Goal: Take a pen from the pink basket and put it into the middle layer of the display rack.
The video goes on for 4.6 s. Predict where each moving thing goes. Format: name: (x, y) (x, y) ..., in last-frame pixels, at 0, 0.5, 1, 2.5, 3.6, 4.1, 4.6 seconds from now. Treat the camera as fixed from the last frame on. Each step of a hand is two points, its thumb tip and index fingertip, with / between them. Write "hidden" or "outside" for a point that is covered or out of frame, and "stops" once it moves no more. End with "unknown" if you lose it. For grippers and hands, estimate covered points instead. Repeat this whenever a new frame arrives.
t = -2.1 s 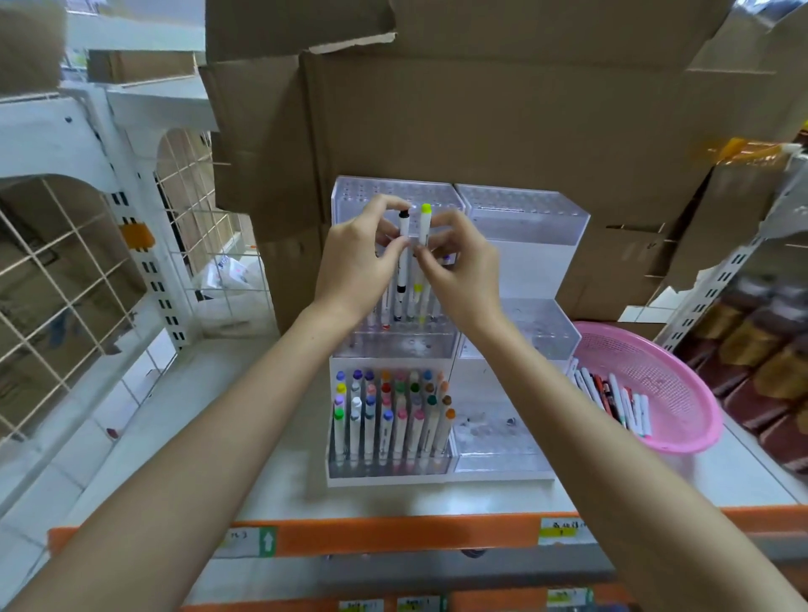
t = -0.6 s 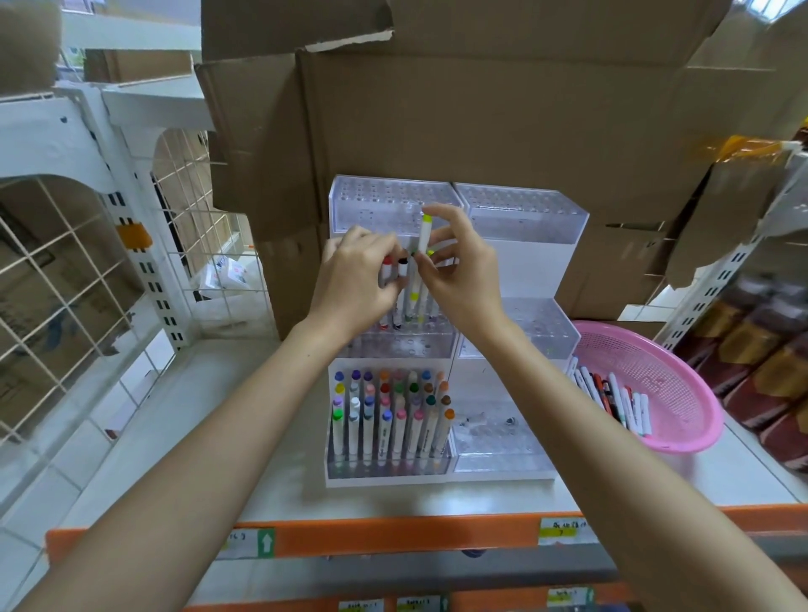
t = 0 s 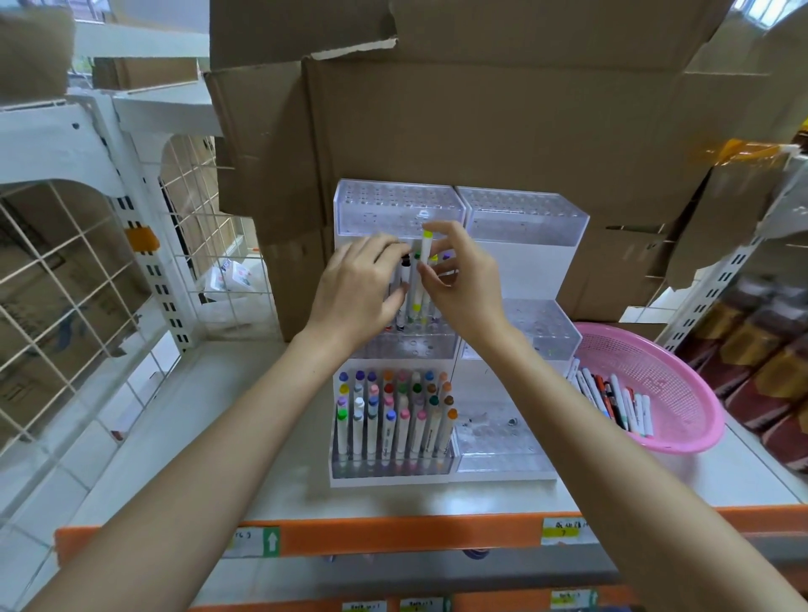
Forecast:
white marker with neon yellow cap: (422, 271) (416, 293) stops
white marker with green cap: hidden hidden hidden hidden (605, 404) (621, 360) (598, 299)
white marker with pale pink cap: hidden hidden hidden hidden (624, 402) (648, 364) (610, 295)
left hand: (400, 284)/(402, 251) (383, 287)/(397, 254) (383, 283)/(396, 253) (589, 387)/(582, 383) (614, 410)/(601, 411) (628, 357)/(633, 323) (606, 295)/(618, 240)
right hand: (421, 264)/(426, 229) (418, 276)/(419, 261) (418, 275)/(420, 253) (631, 405)/(646, 409) (623, 408)/(626, 400) (649, 369)/(643, 323) (603, 306)/(614, 251)

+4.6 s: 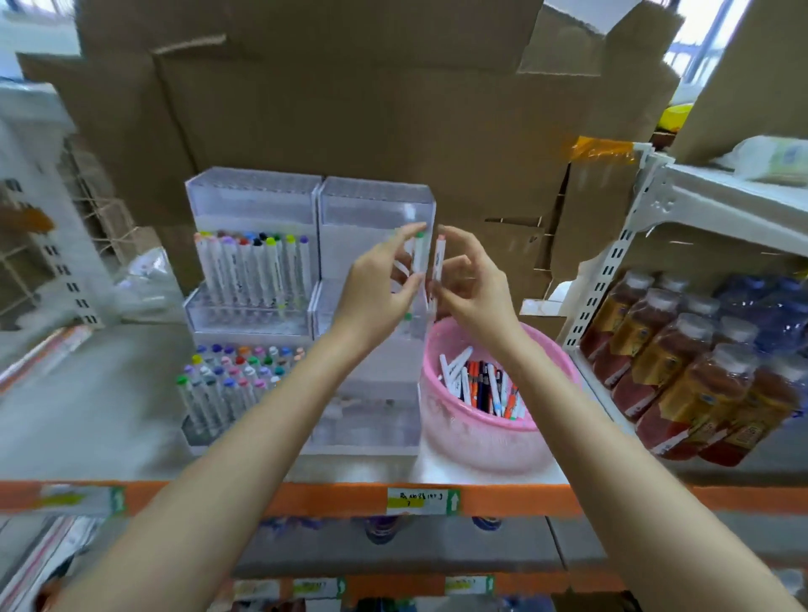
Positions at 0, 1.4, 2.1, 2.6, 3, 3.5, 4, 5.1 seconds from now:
white marker with green cap: (413, 275) (270, 226) (284, 241) (282, 252) (280, 253) (285, 274) stops
white marker with pale pink cap: (437, 274) (298, 224) (305, 235) (300, 238) (300, 239) (301, 244) (304, 251) (301, 275)
left hand: (423, 271)/(426, 219) (279, 218)/(271, 177) (292, 239)/(287, 196) (288, 248)/(281, 211) (285, 242)/(276, 215) (286, 262)/(278, 243) (284, 266)/(280, 237) (275, 266)/(274, 238)
right hand: (432, 285)/(438, 233) (288, 229)/(295, 183) (299, 237)/(302, 190) (295, 241)/(297, 196) (293, 243)/(298, 197) (296, 246)/(297, 200) (297, 254)/(303, 208) (299, 277)/(299, 244)

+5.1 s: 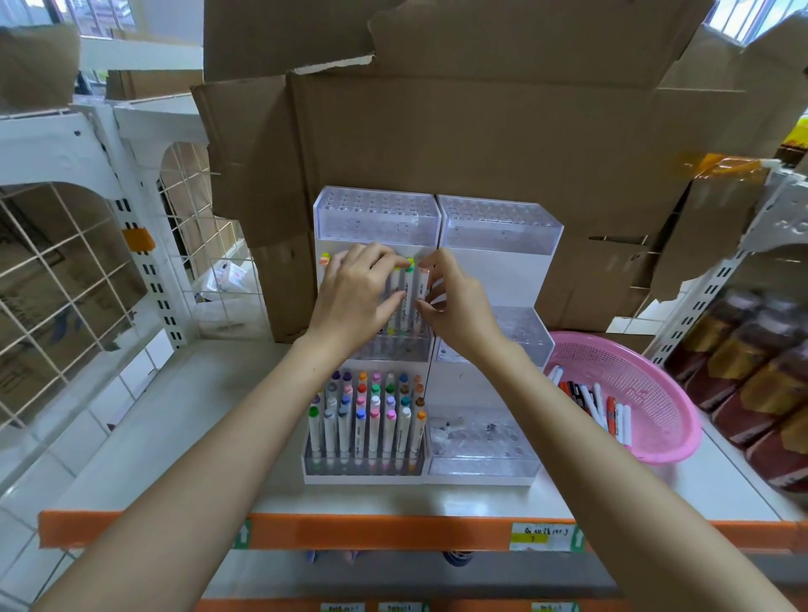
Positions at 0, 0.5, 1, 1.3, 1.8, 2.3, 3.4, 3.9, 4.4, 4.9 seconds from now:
white marker with red cap: hidden hidden hidden hidden hidden (571, 388) (413, 300) (316, 258) (323, 275) (326, 294)
white marker with light blue cap: hidden hidden hidden hidden (583, 403) (586, 379) (440, 292) (344, 258) (343, 264) (344, 268)
left hand: (399, 291)/(400, 263) (449, 303)/(449, 271) (632, 385)/(625, 367) (589, 406)/(588, 406) (569, 400)/(569, 383) (583, 388)/(578, 363) (419, 294)/(417, 251) (321, 254)/(310, 211) (323, 269)/(318, 230) (326, 292)/(324, 255)
right hand: (419, 301)/(423, 268) (456, 312)/(461, 264) (632, 395)/(624, 363) (633, 409)/(618, 391) (589, 413)/(598, 410) (592, 393)/(594, 385) (435, 306)/(448, 248) (329, 265)/(349, 210) (329, 270)/(343, 217) (336, 270)/(345, 221)

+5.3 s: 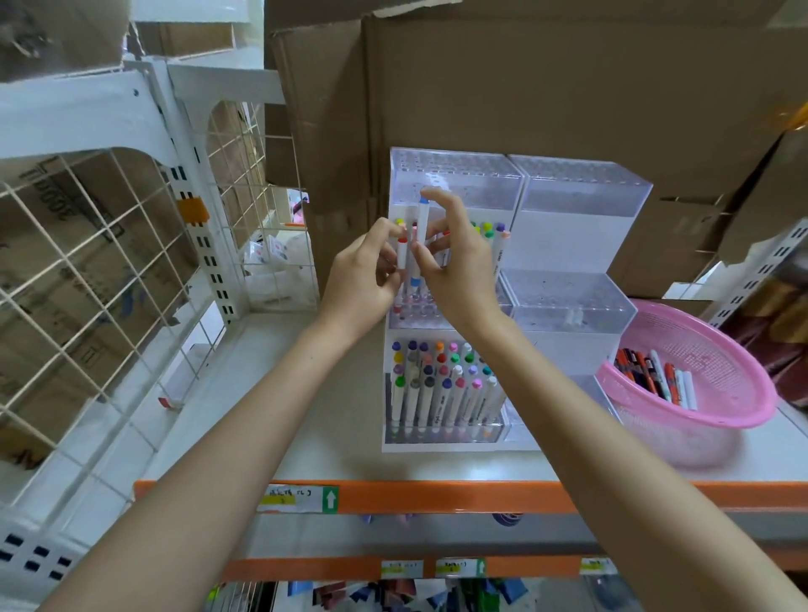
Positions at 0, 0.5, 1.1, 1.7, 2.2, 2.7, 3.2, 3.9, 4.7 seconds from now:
white marker with light blue cap: (420, 241) (415, 257) (413, 275) stops
white marker with gray cap: hidden hidden hidden hidden hidden hidden hidden (630, 362) (692, 309)
white marker with bright pink cap: hidden hidden hidden hidden hidden hidden hidden (672, 381) (697, 314)
left hand: (400, 269)/(402, 239) (389, 259)/(397, 226) (388, 268)/(397, 229) (594, 308)/(592, 275) (683, 378)/(695, 363) (618, 365)/(619, 348) (630, 361)/(635, 358) (617, 363)/(619, 345) (700, 310)/(717, 271)
right hand: (415, 242)/(423, 191) (412, 257)/(416, 213) (414, 265)/(415, 225) (588, 305)/(592, 269) (696, 365)/(690, 335) (676, 383)/(665, 378) (655, 378)/(655, 341) (668, 377)/(694, 377) (693, 311)/(702, 272)

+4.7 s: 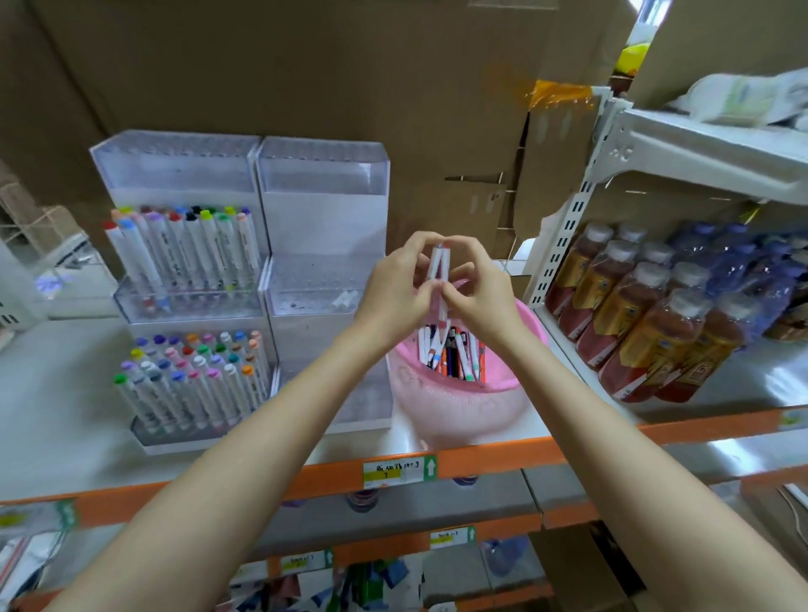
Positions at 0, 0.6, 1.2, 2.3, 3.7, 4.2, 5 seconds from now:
white marker with gray cap: (429, 280) (205, 248) (110, 206) (152, 234) (163, 258) stops
white marker with bright pink cap: (443, 285) (266, 255) (164, 217) (167, 216) (172, 250) (174, 253) (179, 261)
left hand: (437, 281)/(444, 242) (207, 245)/(192, 195) (116, 203)/(77, 150) (153, 223)/(132, 185) (144, 261)/(143, 221) (130, 266)/(142, 217) (141, 249)/(144, 205)
right hand: (441, 283)/(442, 244) (257, 250)/(255, 203) (153, 210)/(149, 161) (158, 212)/(150, 166) (164, 244)/(154, 202) (169, 244)/(159, 210) (180, 247)/(183, 203)

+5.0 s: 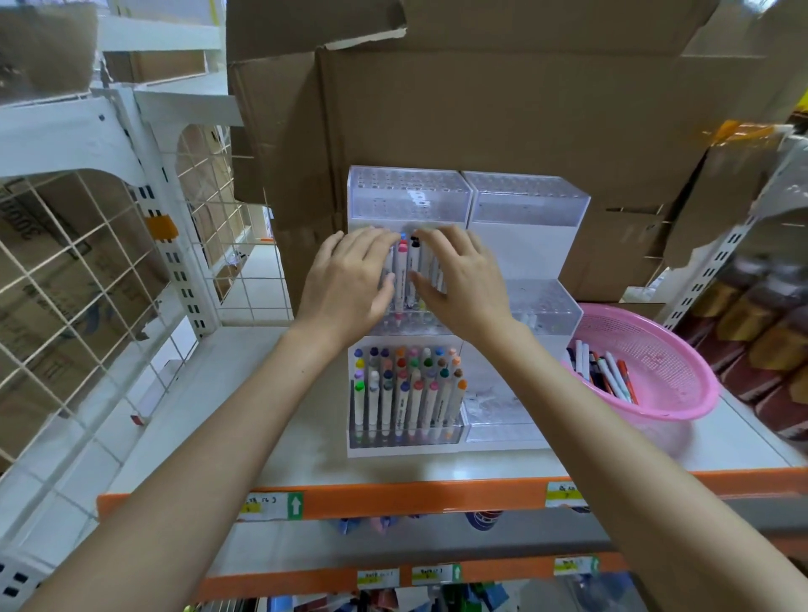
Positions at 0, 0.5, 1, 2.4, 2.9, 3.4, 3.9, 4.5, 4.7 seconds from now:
white marker with brown cap: hidden hidden hidden (605, 371) (607, 353) (637, 317) (541, 267) (417, 244) (418, 237)
white marker with light green cap: hidden hidden hidden (615, 381) (626, 363) (644, 327) (565, 280) (436, 243) (433, 239)
left hand: (385, 272)/(391, 234) (559, 316)/(559, 287) (629, 356)/(630, 337) (605, 384)/(601, 380) (602, 354)/(607, 360) (645, 317)/(653, 270) (544, 269)/(550, 213) (423, 246)/(416, 190) (426, 238)/(413, 185)
right hand: (414, 271)/(419, 232) (559, 320)/(562, 282) (637, 362)/(634, 338) (607, 381)/(631, 384) (621, 360)/(630, 366) (639, 319)/(643, 283) (560, 275)/(568, 232) (433, 240)/(439, 194) (432, 236)/(434, 191)

